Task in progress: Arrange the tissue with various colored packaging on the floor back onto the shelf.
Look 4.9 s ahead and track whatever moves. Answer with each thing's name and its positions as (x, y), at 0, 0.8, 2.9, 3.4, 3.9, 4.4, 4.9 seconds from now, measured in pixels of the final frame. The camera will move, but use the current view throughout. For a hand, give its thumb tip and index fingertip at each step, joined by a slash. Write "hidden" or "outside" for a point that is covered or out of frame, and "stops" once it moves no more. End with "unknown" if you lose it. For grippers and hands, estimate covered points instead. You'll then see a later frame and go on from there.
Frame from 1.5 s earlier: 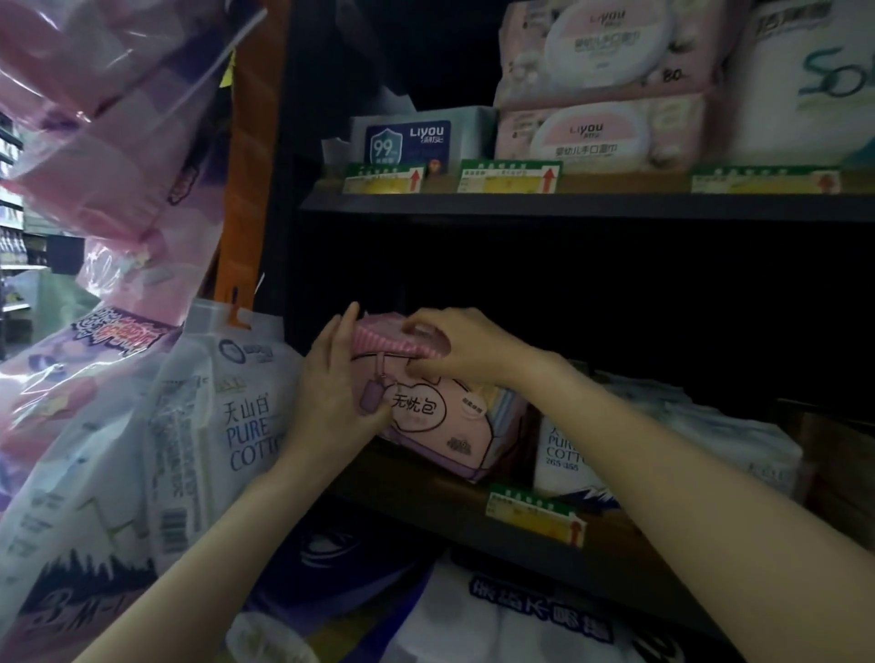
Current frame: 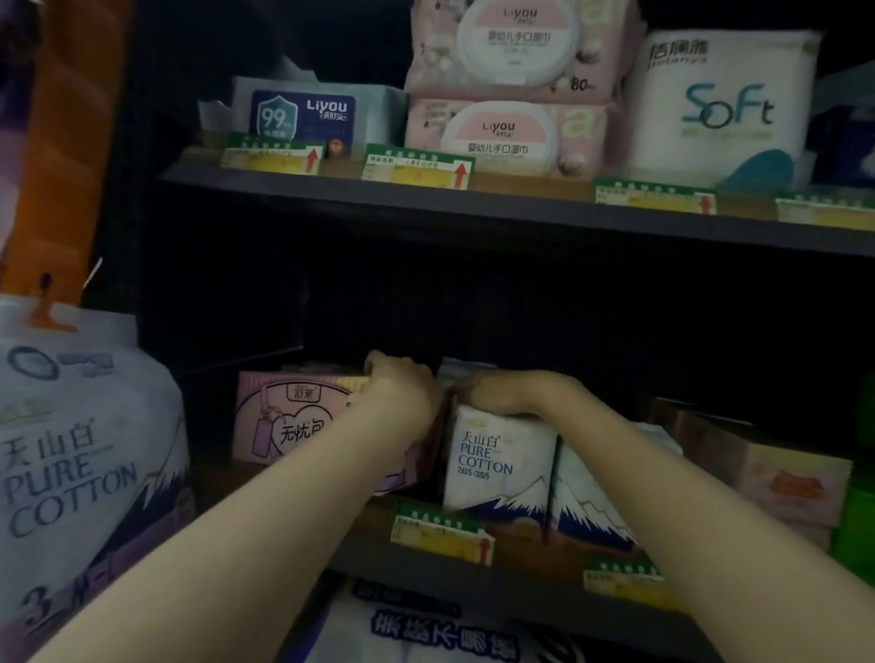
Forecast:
pink tissue pack with heart label: (328, 428) (318, 426) hidden (343, 471) (351, 464) (363, 442) (295, 436)
pink tissue pack with heart label: (356, 417) (356, 417) (356, 417) (356, 417) (350, 378) (395, 404) (380, 400)
white Pure Cotton pack: (499, 465) (478, 457) stops
left hand: (414, 423)/(425, 387) (437, 362)/(437, 344) unknown

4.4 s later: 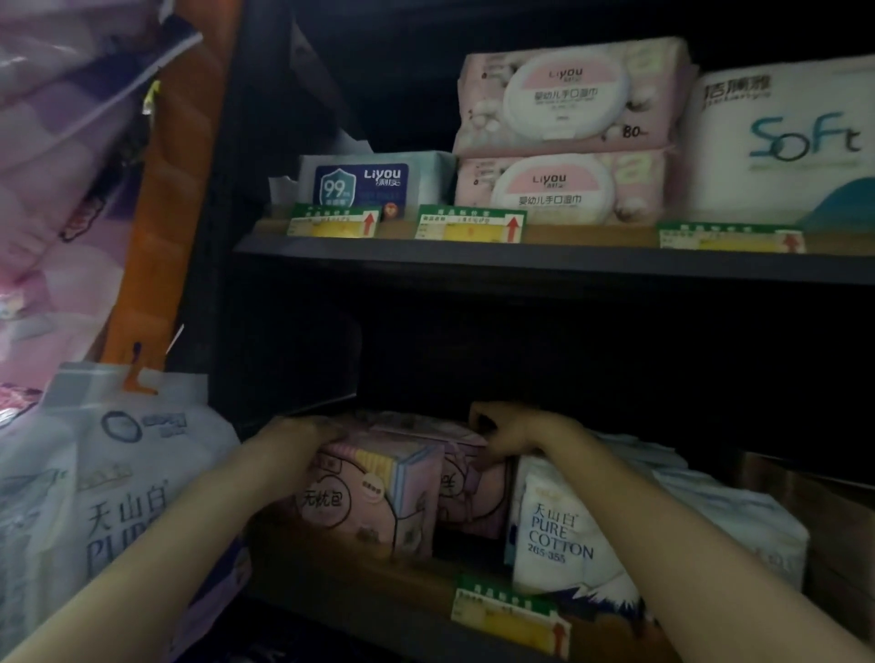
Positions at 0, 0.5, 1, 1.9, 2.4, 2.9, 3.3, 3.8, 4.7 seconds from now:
pink tissue pack with heart label: (417, 499) (350, 492) (360, 489) (359, 491) (385, 489) (434, 484) (429, 484) (425, 491) (434, 492)
pink tissue pack with heart label: (451, 462) (442, 457) (441, 449) (411, 426) (444, 438) hidden hidden hidden hidden
left hand: (320, 457)/(353, 422) (319, 458)/(356, 419) (319, 459)/(355, 420) (325, 454)/(344, 425) (341, 455)/(378, 425) (412, 463)/(435, 417) (381, 479)/(399, 431) (327, 433)/(330, 402) (395, 462)/(399, 436)
right hand: (472, 463)/(468, 430) (467, 465)/(476, 440) (452, 422)/(462, 413) (425, 425)/(434, 410) (429, 418)/(423, 411) (475, 469)/(471, 434) (470, 455)/(460, 430) (346, 444)/(347, 409) (382, 487)/(390, 432)

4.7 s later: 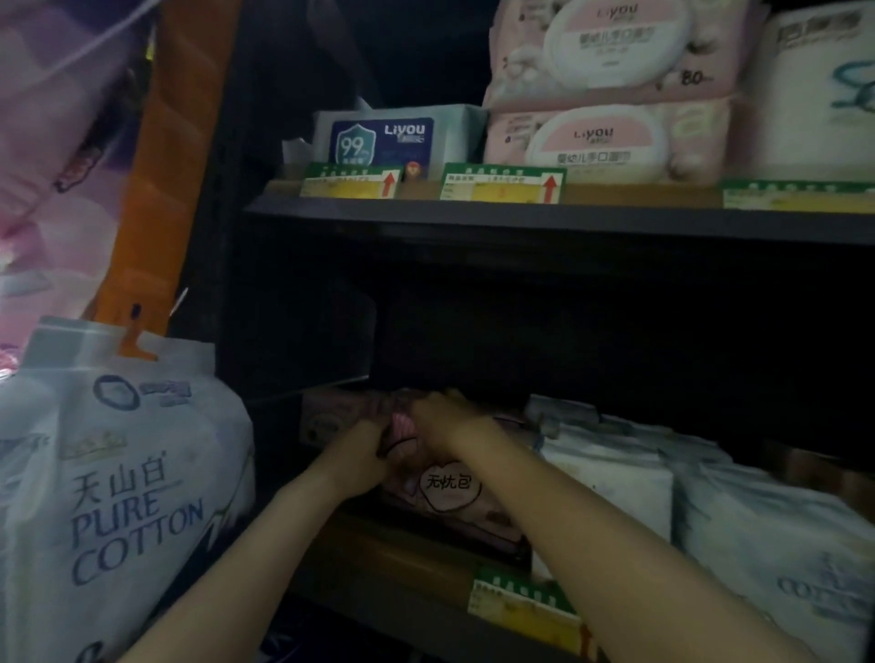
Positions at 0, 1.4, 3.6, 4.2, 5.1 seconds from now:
pink tissue pack with heart label: (451, 478) (477, 479) (461, 473) (453, 482) (495, 480)
white Pure Cotton pack: (604, 509) (733, 569) (705, 562) (685, 543) (685, 543)
left hand: (410, 446)/(415, 419) (535, 495)/(518, 415) (422, 451)/(461, 416) (430, 461)/(451, 419) (460, 450)/(476, 409)
right hand: (396, 471)/(405, 415) (587, 530)/(566, 464) (579, 468)/(572, 437) (507, 429)/(494, 402) (529, 495)/(512, 430)

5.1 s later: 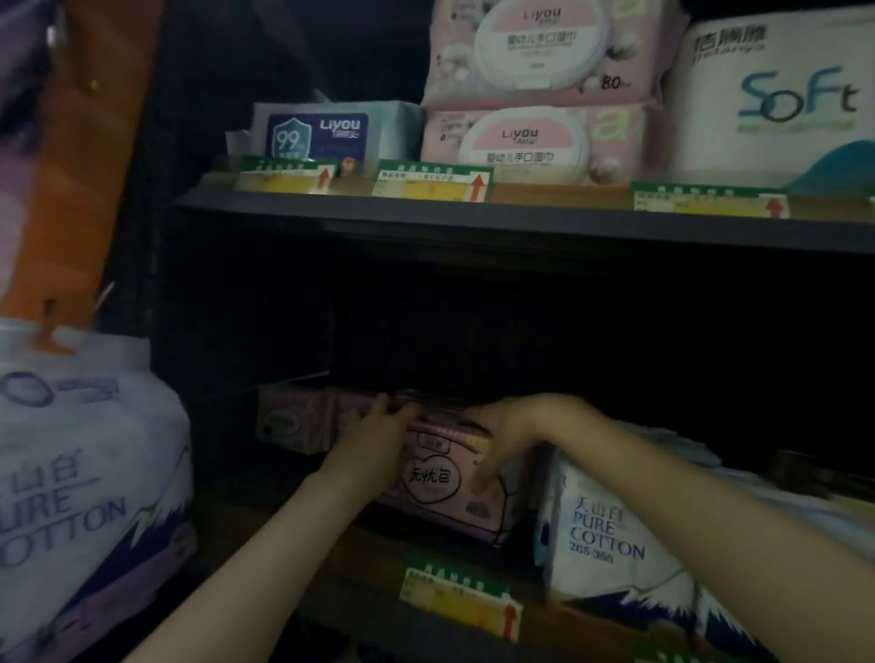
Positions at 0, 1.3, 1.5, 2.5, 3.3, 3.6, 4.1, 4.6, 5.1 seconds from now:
pink tissue pack with heart label: (444, 472) (445, 443) stops
left hand: (406, 444)/(423, 403) (268, 454)/(286, 408) (269, 456)/(286, 408) outside unknown
right hand: (467, 485)/(458, 423) (353, 405)/(349, 389) (351, 407)/(354, 386) outside unknown

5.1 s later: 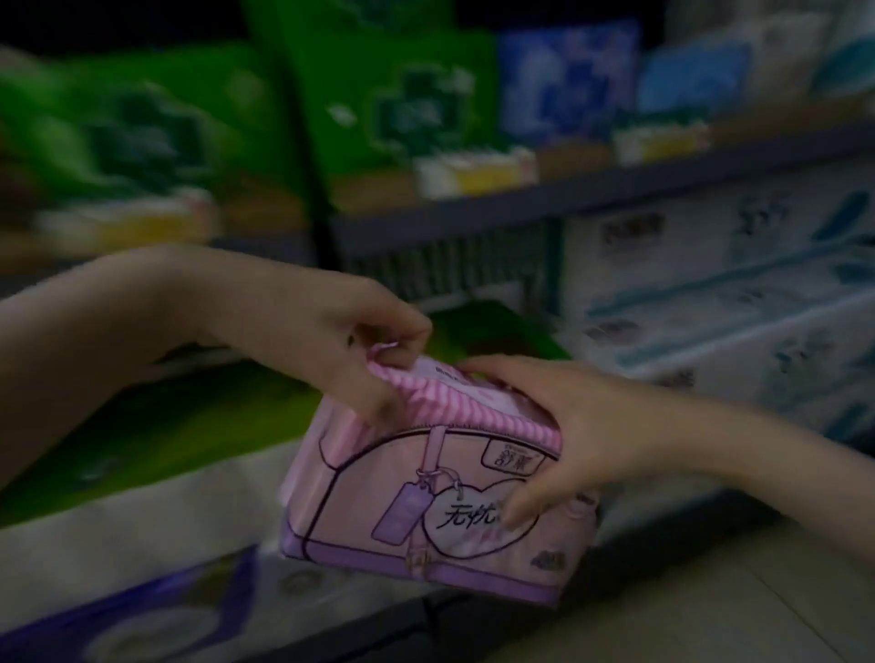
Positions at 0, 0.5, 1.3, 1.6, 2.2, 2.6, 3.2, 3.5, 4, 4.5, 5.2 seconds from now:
pink tissue pack with heart label: (440, 485) hidden outside outside outside outside outside outside outside hidden hidden

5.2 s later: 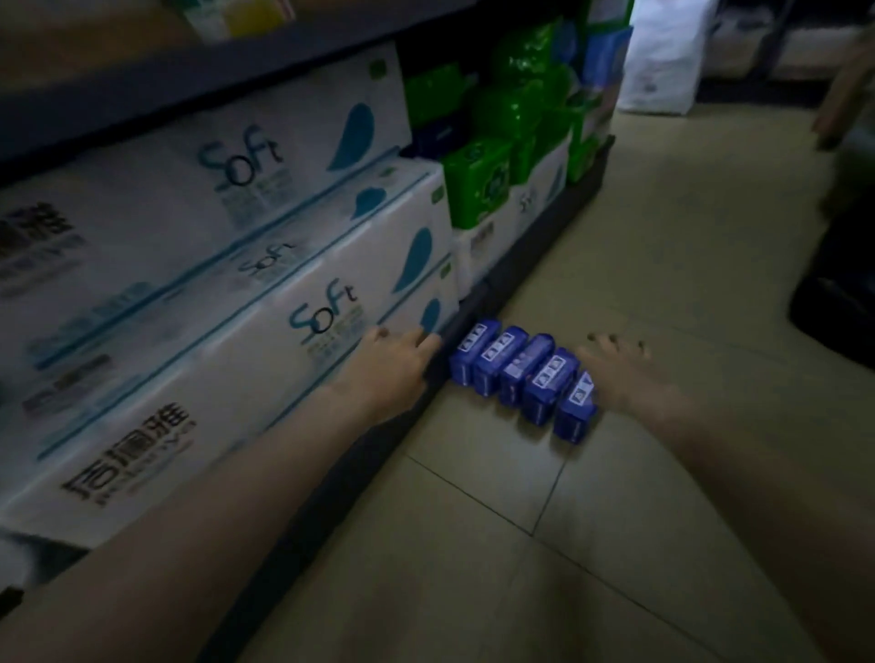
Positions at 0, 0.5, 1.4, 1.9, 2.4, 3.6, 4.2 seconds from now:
pair of blue tissue packs: (513, 365) (513, 365) (519, 359) (480, 383) (397, 456) (211, 147) hidden
pair of blue tissue packs: (565, 395) (565, 395) (561, 396) (546, 408) (480, 481) (428, 90) outside
left hand: (424, 364)/(441, 330) (511, 364)/(503, 342) (536, 379)/(516, 356) (502, 397)/(477, 379) (425, 467)/(390, 439) (112, 94)/(184, 155) unknown
right hand: (586, 387)/(569, 338) (609, 395)/(562, 363) (587, 412)/(530, 374) (551, 433)/(528, 379) (476, 502)/(445, 449) (462, 92)/(377, 132) unknown

